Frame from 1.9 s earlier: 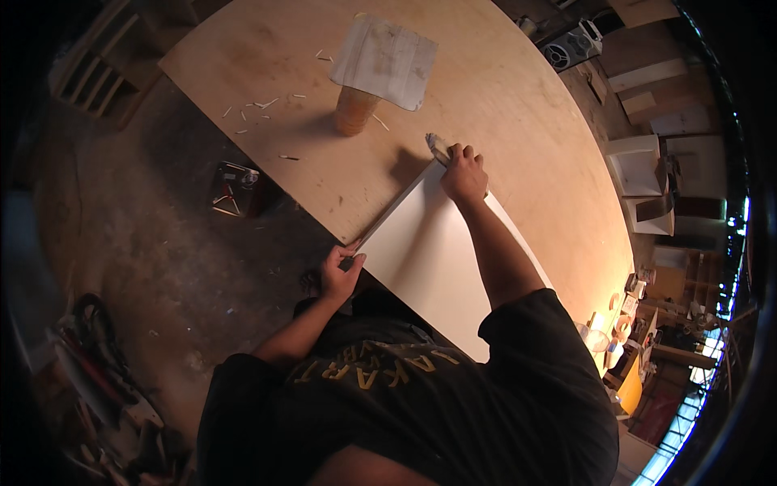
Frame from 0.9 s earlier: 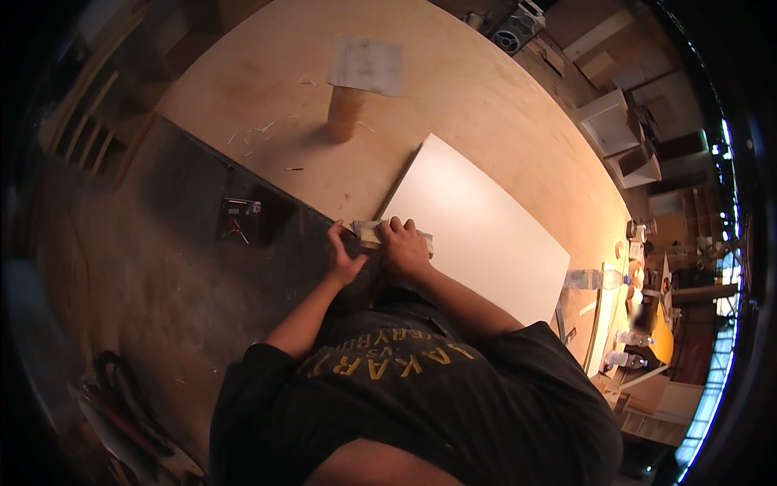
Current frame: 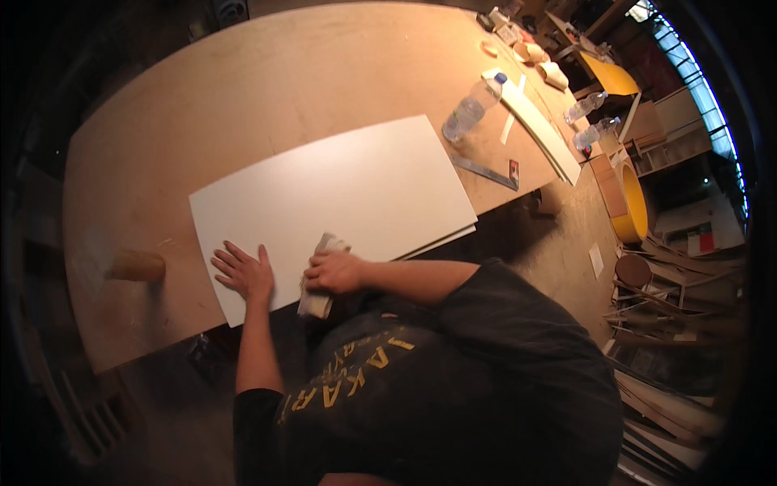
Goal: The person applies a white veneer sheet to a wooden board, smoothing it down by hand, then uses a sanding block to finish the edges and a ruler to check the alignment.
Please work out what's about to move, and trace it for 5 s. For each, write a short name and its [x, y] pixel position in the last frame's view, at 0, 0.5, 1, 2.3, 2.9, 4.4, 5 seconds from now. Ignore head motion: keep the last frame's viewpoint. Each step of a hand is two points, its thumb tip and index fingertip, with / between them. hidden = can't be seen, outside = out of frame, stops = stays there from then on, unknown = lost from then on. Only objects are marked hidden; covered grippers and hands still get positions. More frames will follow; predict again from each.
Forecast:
sanding block: [323, 277] [440, 238] [455, 219] [392, 135] [303, 153] [203, 159] [273, 132]
white veneered board: [334, 207] [334, 207] [334, 207] [334, 207] [334, 207] [334, 207] [299, 210]
right hand: [325, 289]/[313, 286] [450, 251]/[434, 240] [466, 229]/[452, 215] [397, 142]/[385, 133] [307, 159]/[296, 156] [210, 160]/[194, 160] [339, 152]/[336, 127]

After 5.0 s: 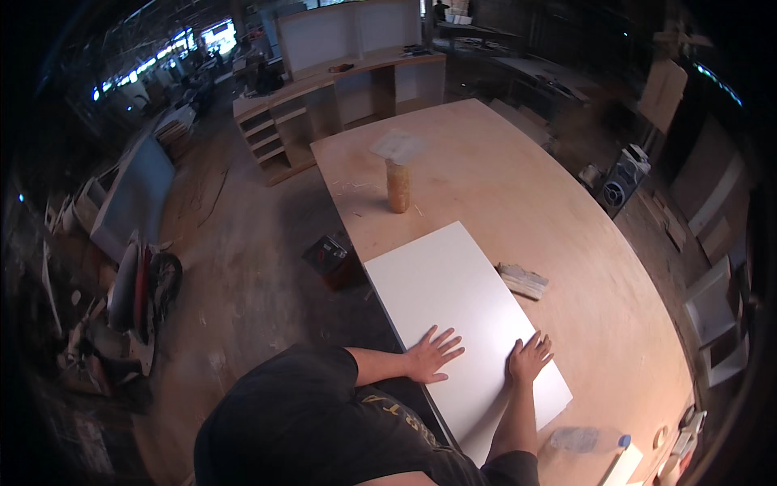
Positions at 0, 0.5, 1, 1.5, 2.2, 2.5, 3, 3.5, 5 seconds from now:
white veneered board: [464, 322] [469, 334] [473, 344] [471, 347] [462, 352] [462, 346] [466, 354] [451, 334] [443, 333]
metal try square ruler: [521, 483] [521, 483] [521, 483] [521, 483] [519, 477] [509, 474] [505, 455] [512, 462] [535, 458]
left hand: [445, 377]/[462, 348] [420, 308]/[412, 278] [403, 276]/[389, 246] [399, 273]/[395, 238] [374, 271]/[358, 246] [373, 282]/[371, 279] [376, 283]/[363, 276] [372, 283]/[362, 276] [343, 272]/[322, 257]
right hand: [519, 342]/[540, 332] [507, 402]/[528, 398] [492, 449]/[498, 460] [485, 446]/[493, 464] [511, 472]/[519, 474] [506, 481]/[521, 477] [487, 465]/[493, 471] [492, 460]/[501, 470] [517, 462]/[519, 468]

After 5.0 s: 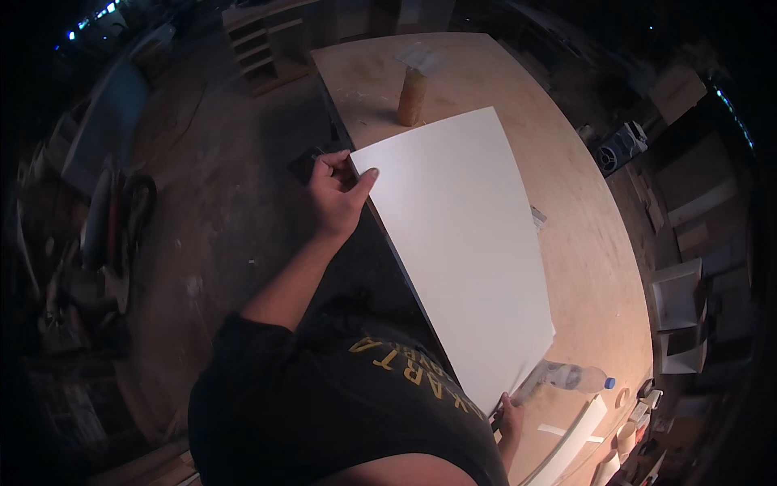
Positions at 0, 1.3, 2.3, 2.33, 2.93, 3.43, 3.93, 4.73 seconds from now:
white veneered board: [467, 249] [426, 181] [297, 86] [297, 83] [300, 77] [307, 93] [332, 101] [345, 110]
metal try square ruler: [520, 391] [527, 386] [406, 134] [398, 129] [298, 129] [299, 151] [333, 162] [347, 169]
left hand: [374, 172]/[351, 154] [231, 159]/[239, 134] [212, 90]/[225, 88] [215, 86]/[227, 85] [274, 45]/[284, 47] [274, 54]/[284, 57] [294, 62]/[299, 67] [299, 69]/[301, 74]
right hand: [505, 393]/[506, 400] [509, 389]/[510, 393] [383, 171]/[406, 163] [376, 167]/[398, 160] [291, 150]/[288, 154] [293, 165]/[296, 167] [329, 172]/[330, 177] [339, 177]/[337, 182]

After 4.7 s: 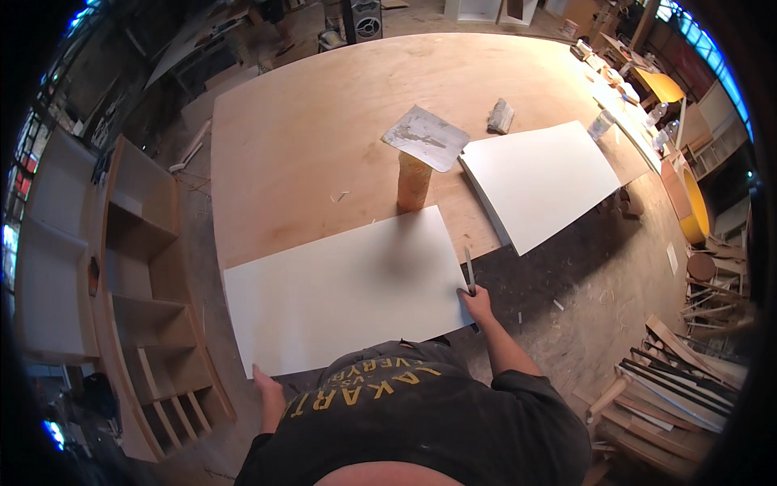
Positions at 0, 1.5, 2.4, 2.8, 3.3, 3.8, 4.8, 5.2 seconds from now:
white veneered board: [350, 289] [384, 263] [337, 281] [318, 285] [300, 291] [304, 291] [217, 323] [217, 323]
metal try square ruler: [470, 277] [432, 270] [465, 261] [465, 269] [467, 312] [412, 349] [240, 350] [235, 354]
amber glue container with flat cover: [415, 177] [416, 101] [418, 108] stops
left hand: [255, 358]/[258, 355] [425, 90]/[392, 80] [286, 265]/[255, 262] [248, 341]/[236, 333] [251, 362]/[250, 361] [248, 361]/[248, 365] [242, 378]/[243, 381] [256, 371]/[256, 374]
right hand: [459, 291]/[462, 293] [437, 286]/[438, 284] [457, 276]/[462, 280] [457, 285]/[465, 291] [462, 333]/[470, 330] [411, 358]/[425, 363] [219, 389]/[213, 388] [226, 369]/[204, 342]

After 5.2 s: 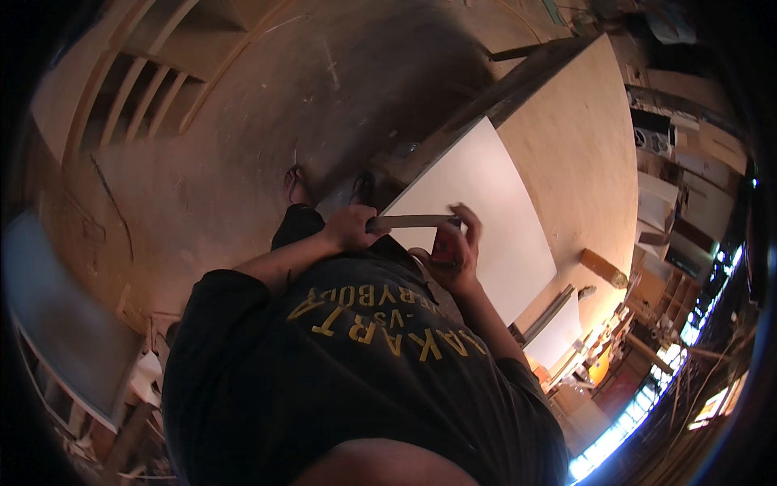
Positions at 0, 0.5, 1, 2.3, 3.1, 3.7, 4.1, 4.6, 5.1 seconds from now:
metal try square ruler: [419, 222] [416, 210] [411, 204] [417, 189] [431, 182] [432, 177] [434, 172] [444, 168] [448, 165]
left hand: [386, 232]/[371, 224] [401, 217]/[391, 194] [399, 218]/[388, 204] [411, 216]/[391, 202] [424, 203]/[403, 189] [430, 201]/[407, 182] [433, 198]/[413, 175] [442, 191]/[422, 169] [446, 187]/[425, 160]
right hand: [415, 243]/[452, 210] [420, 228]/[424, 230] [420, 220]/[420, 215] [428, 195]/[436, 189] [447, 183]/[453, 185] [445, 183]/[451, 179] [447, 173]/[454, 172] [460, 166]/[466, 170] [464, 167]/[469, 165]

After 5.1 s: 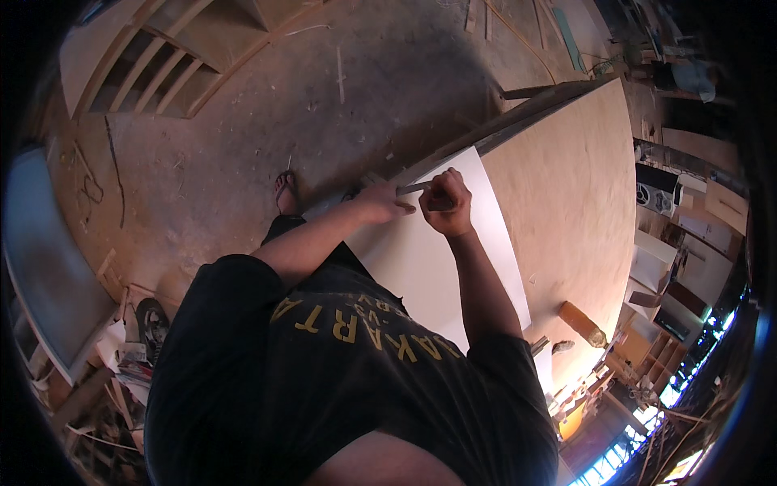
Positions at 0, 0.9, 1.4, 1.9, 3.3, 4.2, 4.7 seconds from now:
metal try square ruler: [418, 187] [435, 176] [449, 176] [443, 164] [460, 157] [467, 153] [468, 155]
left hand: [414, 210]/[400, 181] [428, 202]/[415, 172] [441, 201]/[425, 173] [441, 194]/[422, 169] [456, 183]/[448, 159] [463, 184]/[443, 155] [461, 185]/[445, 161]
right hand: [430, 191]/[434, 189] [448, 179]/[456, 173] [463, 179]/[470, 175] [455, 162]/[462, 157] [476, 154]/[482, 149] [482, 147]/[491, 148] [487, 147]/[496, 149]

